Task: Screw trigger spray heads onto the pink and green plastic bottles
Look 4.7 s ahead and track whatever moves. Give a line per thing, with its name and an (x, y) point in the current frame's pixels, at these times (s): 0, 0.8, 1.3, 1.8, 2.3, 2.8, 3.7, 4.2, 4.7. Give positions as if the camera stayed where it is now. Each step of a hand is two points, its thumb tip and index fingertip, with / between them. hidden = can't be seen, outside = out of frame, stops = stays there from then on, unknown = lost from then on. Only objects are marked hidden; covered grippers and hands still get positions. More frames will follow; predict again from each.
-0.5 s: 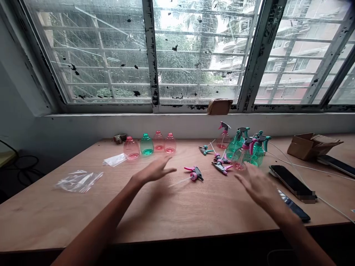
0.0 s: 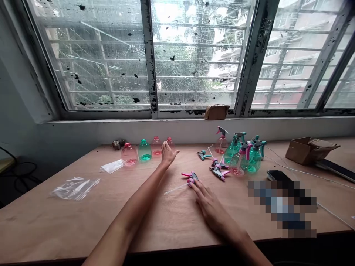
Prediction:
pink plastic bottle: (166, 160) (161, 183) (166, 200) (159, 195) (159, 198) (179, 208) (182, 209) stops
pink and grey trigger spray head: (192, 178) (200, 181) (194, 188) (213, 194) (217, 192) (214, 206) (219, 208) stops
right hand: (201, 198)/(190, 183) (201, 200)/(188, 187) (201, 202)/(194, 189) (210, 196)/(209, 190) (213, 195)/(212, 187) (210, 209)/(205, 199) (206, 212)/(207, 205) (206, 215)/(207, 208) (206, 214)/(208, 208)

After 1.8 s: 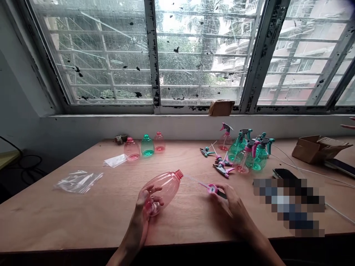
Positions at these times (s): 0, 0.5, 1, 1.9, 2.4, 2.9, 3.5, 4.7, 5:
pink plastic bottle: (162, 191) (162, 194) (182, 204) (186, 205) (186, 208) (185, 206) (186, 204) (184, 208) (182, 209)
pink and grey trigger spray head: (216, 191) (221, 189) (218, 203) (223, 205) (223, 206) (223, 207) (222, 207) (221, 210) (221, 212)
left hand: (146, 188)/(153, 186) (144, 188)/(154, 184) (167, 203)/(167, 186) (178, 227)/(169, 186) (181, 237)/(166, 185) (178, 227)/(169, 187) (177, 225)/(168, 185) (177, 226)/(170, 187) (175, 219)/(168, 187)
right hand: (214, 193)/(212, 187) (216, 191)/(215, 184) (213, 205)/(209, 196) (210, 209)/(211, 202) (209, 212)/(210, 205) (209, 211)/(211, 204) (209, 212)/(210, 205) (206, 215)/(208, 209) (206, 218)/(207, 211)

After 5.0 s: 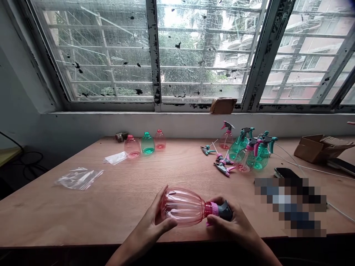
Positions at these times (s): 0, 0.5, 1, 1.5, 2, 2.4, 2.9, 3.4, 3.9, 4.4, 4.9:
left hand: (175, 218)/(169, 185) (176, 219)/(171, 185) (175, 219)/(171, 186) (176, 221)/(170, 184) (176, 220)/(168, 182) (174, 218)/(170, 185) (176, 222)/(169, 184) (176, 223)/(168, 184) (176, 224)/(169, 184) (177, 226)/(169, 185) (176, 221)/(168, 183)

